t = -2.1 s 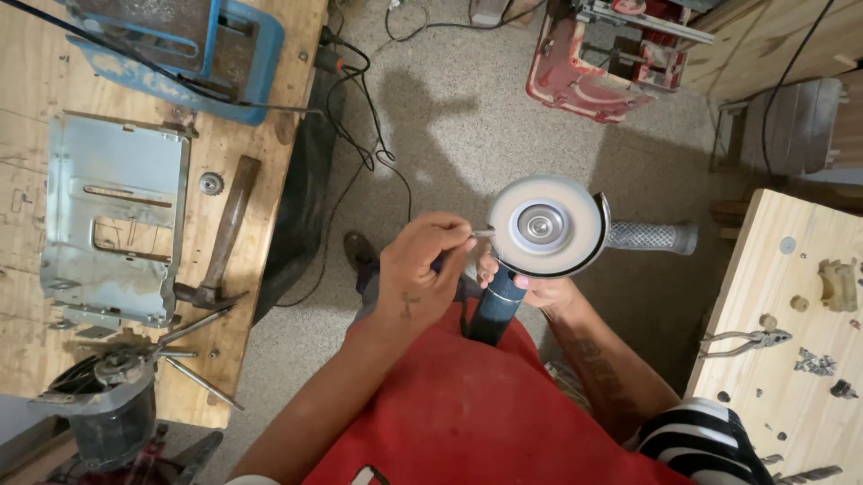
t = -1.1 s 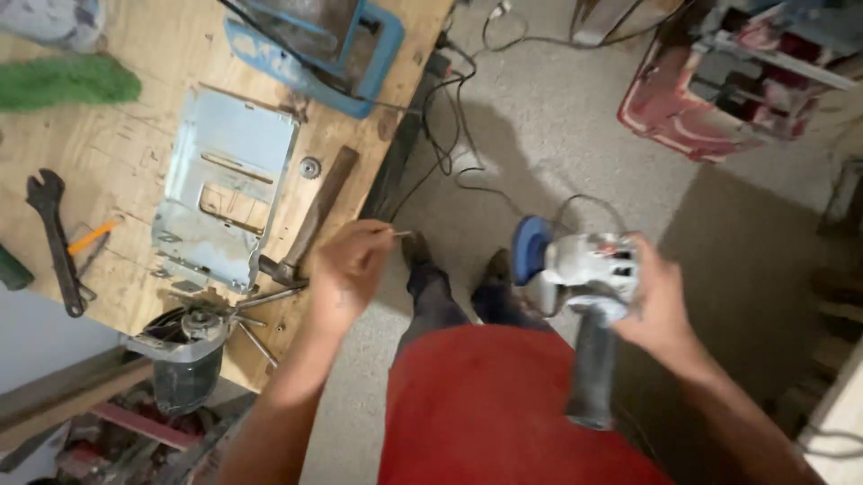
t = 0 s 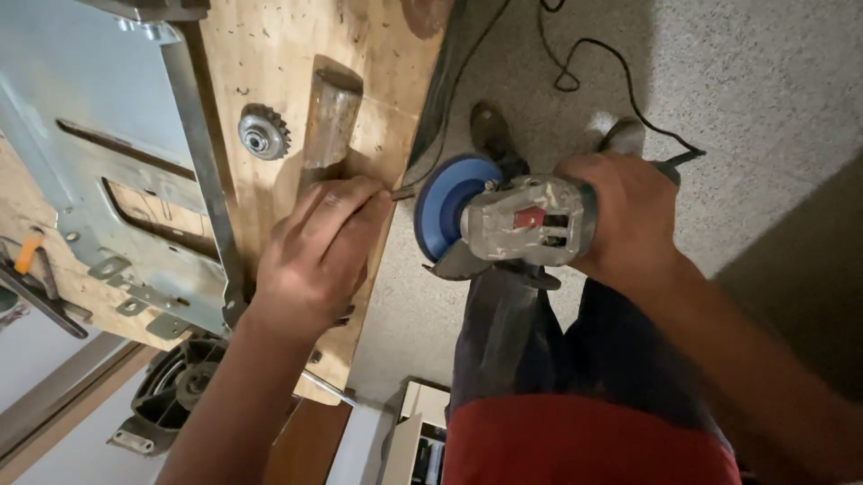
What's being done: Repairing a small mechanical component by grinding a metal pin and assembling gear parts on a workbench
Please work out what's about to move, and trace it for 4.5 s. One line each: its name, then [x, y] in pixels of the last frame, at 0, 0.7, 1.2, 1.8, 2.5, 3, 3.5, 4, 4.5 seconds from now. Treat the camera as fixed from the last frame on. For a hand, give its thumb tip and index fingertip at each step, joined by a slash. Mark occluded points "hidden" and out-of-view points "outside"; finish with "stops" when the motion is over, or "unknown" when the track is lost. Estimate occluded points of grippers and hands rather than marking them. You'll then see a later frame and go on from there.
angle grinder with blue disc: [526, 224] [530, 213] [526, 210] [528, 205] [534, 216] [527, 213] [522, 216] [517, 210] [516, 209]
small metal pin: [401, 195] [404, 192] [406, 188] [399, 187] [406, 184] [409, 180] [410, 174] stops
left hand: [381, 209]/[391, 206] [377, 199]/[388, 195] [376, 202]/[385, 191] [386, 197]/[383, 199] [377, 194]/[385, 186] [389, 188]/[393, 178] [369, 184]/[398, 182] [382, 181]/[397, 175] [377, 178]/[396, 172]
right hand: [540, 220]/[558, 170] [536, 209]/[560, 170] [526, 214]/[553, 165] [526, 211]/[550, 153] [535, 215]/[565, 199] [526, 197]/[544, 174] [536, 224]/[550, 166] [518, 203]/[542, 157] [508, 210]/[536, 164]

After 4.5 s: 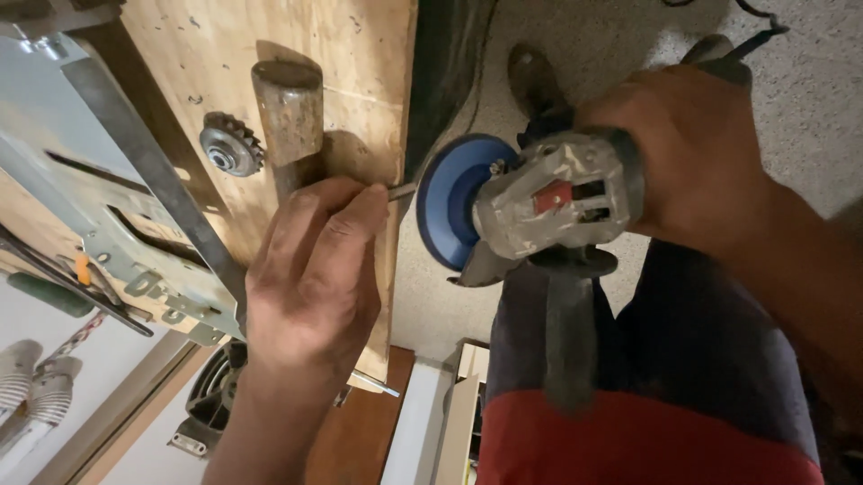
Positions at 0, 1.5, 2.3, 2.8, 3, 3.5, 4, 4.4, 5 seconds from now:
angle grinder with blue disc: [553, 202] [550, 198] [556, 201] [558, 196] [555, 198] [554, 202] [557, 203] [577, 210] [580, 206]
small metal pin: [399, 191] [396, 190] [399, 191] [400, 188] [401, 188] [401, 189] [398, 189] [390, 173] [395, 179]
left hand: [361, 204]/[381, 197] [374, 203]/[376, 185] [372, 206]/[373, 182] [372, 202]/[380, 186] [369, 198]/[381, 184] [379, 200]/[379, 180] [381, 194]/[370, 181] [349, 187]/[365, 197] [382, 202]/[369, 158]
right hand: [542, 206]/[577, 140] [542, 177]/[579, 136] [556, 163]/[590, 128] [563, 150]/[590, 119] [550, 180]/[583, 116] [545, 161]/[585, 121] [565, 160]/[594, 126] [578, 177]/[608, 140] [585, 186]/[612, 135]

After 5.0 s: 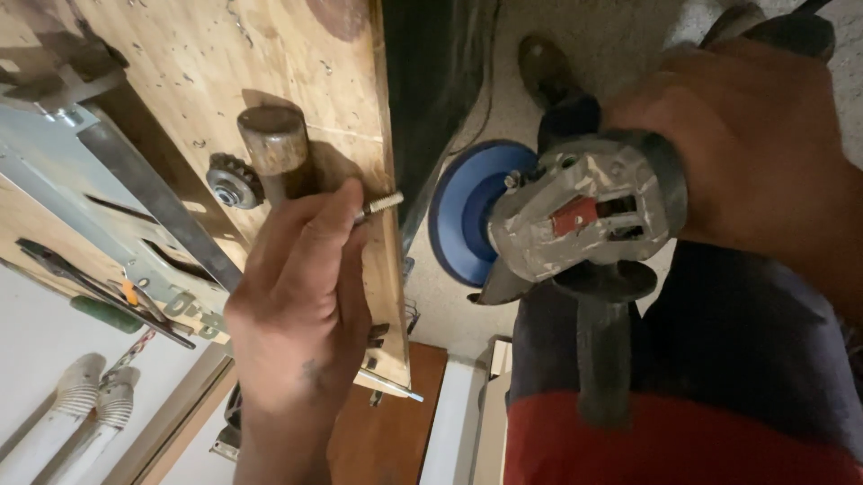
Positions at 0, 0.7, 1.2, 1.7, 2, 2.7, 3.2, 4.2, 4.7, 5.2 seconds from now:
angle grinder with blue disc: [580, 213] [562, 207] [570, 205] [564, 203] [582, 211] [639, 160] [557, 196] [541, 212] [547, 210] [550, 204]
left hand: [373, 226]/[353, 188] [364, 231]/[366, 191] [379, 214]/[376, 188] [372, 210]/[369, 188] [380, 212]/[371, 190] [369, 222]/[360, 202] [351, 248]/[350, 190] [362, 229]/[354, 202] [369, 231]/[352, 195] [372, 234]/[352, 194]
right hand: [584, 193]/[609, 139] [573, 188]/[596, 117] [581, 208]/[624, 138] [575, 181]/[607, 130] [607, 208]/[634, 177] [656, 217]/[654, 203] [590, 229]/[594, 135] [558, 209]/[573, 169] [561, 212]/[585, 168] [571, 200]/[595, 147]

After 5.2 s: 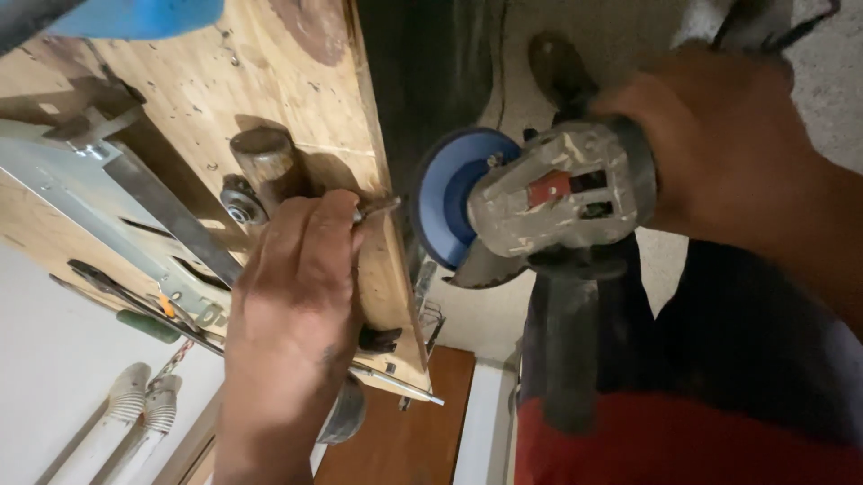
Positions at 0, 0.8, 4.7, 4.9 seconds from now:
left hand: [371, 233]/[348, 195] [341, 225]/[350, 202] unknown
right hand: [577, 189]/[598, 132] [583, 190]/[622, 146] unknown

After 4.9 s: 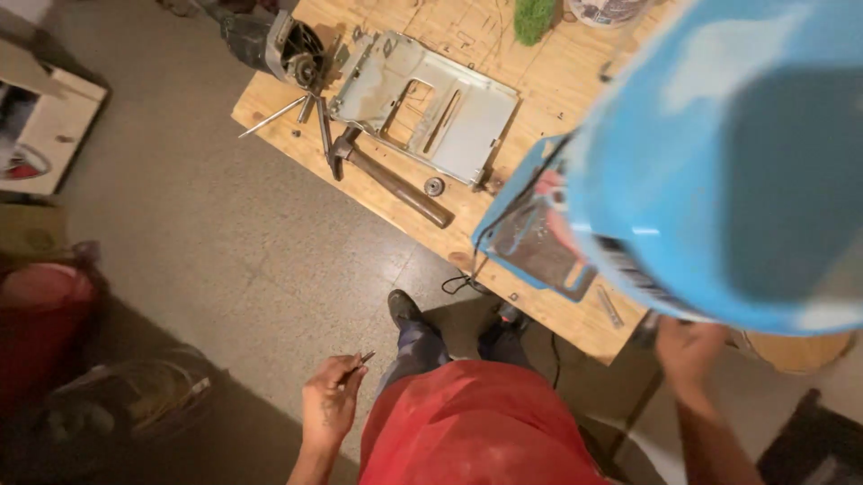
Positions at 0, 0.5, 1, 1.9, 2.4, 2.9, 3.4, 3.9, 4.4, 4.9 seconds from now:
small metal pin: [364, 358] [255, 346] [225, 328] [269, 333] [248, 340] [170, 329] [157, 349] [203, 402] [219, 446] [223, 460]
small metal bevel gear: [434, 186] [434, 186] [434, 186] [434, 186] [406, 200] [367, 219] [225, 339] [253, 382] [272, 420] [279, 438]
left hand: [362, 370]/[362, 362] [258, 355]/[258, 345] [222, 339]/[221, 326] [262, 342]/[265, 333] [240, 349]/[246, 340] [162, 341]/[165, 321] [152, 365]/[142, 347] [196, 423]/[183, 407] [221, 471]/[192, 456] [220, 483]/[198, 465]
right hand: [669, 305]/[661, 311] [411, 207]/[426, 191] [431, 195]/[422, 175] [371, 289]/[371, 280] [433, 195]/[416, 174] [354, 227]/[352, 203] [212, 369]/[217, 318] [246, 421]/[233, 363] [274, 461]/[248, 400] [281, 478]/[252, 423]

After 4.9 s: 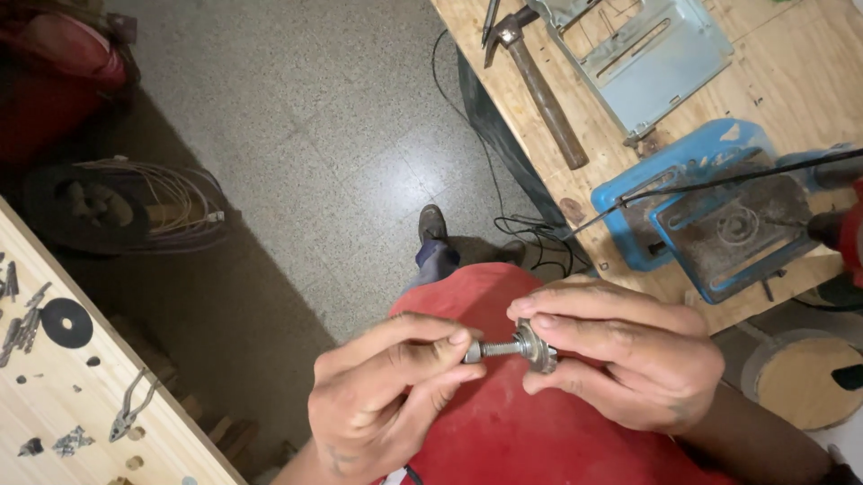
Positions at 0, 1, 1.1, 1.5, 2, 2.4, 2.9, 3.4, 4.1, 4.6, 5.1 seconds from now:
small metal pin: [492, 350] [476, 328] [474, 330] [479, 337] [513, 336] [501, 334] [253, 219] outside outside outside outside
small metal bevel gear: [535, 346] [509, 337] [507, 336] [512, 334] [529, 332] [515, 326] [318, 230] [177, 136] outside outside outside
left hand: [476, 370]/[467, 345] [466, 356]/[458, 331] [463, 350]/[457, 335] [472, 355]/[463, 355] [502, 354]/[506, 346] [492, 361]/[500, 343] [249, 235]/[242, 219] outside outside outside outside
right hand: [515, 385]/[536, 324] [504, 385]/[512, 304] [499, 386]/[510, 307] [503, 380]/[510, 303] [535, 367]/[521, 301] [520, 349]/[495, 301] [309, 252]/[312, 210] [177, 143]/[182, 124] outside outside outside

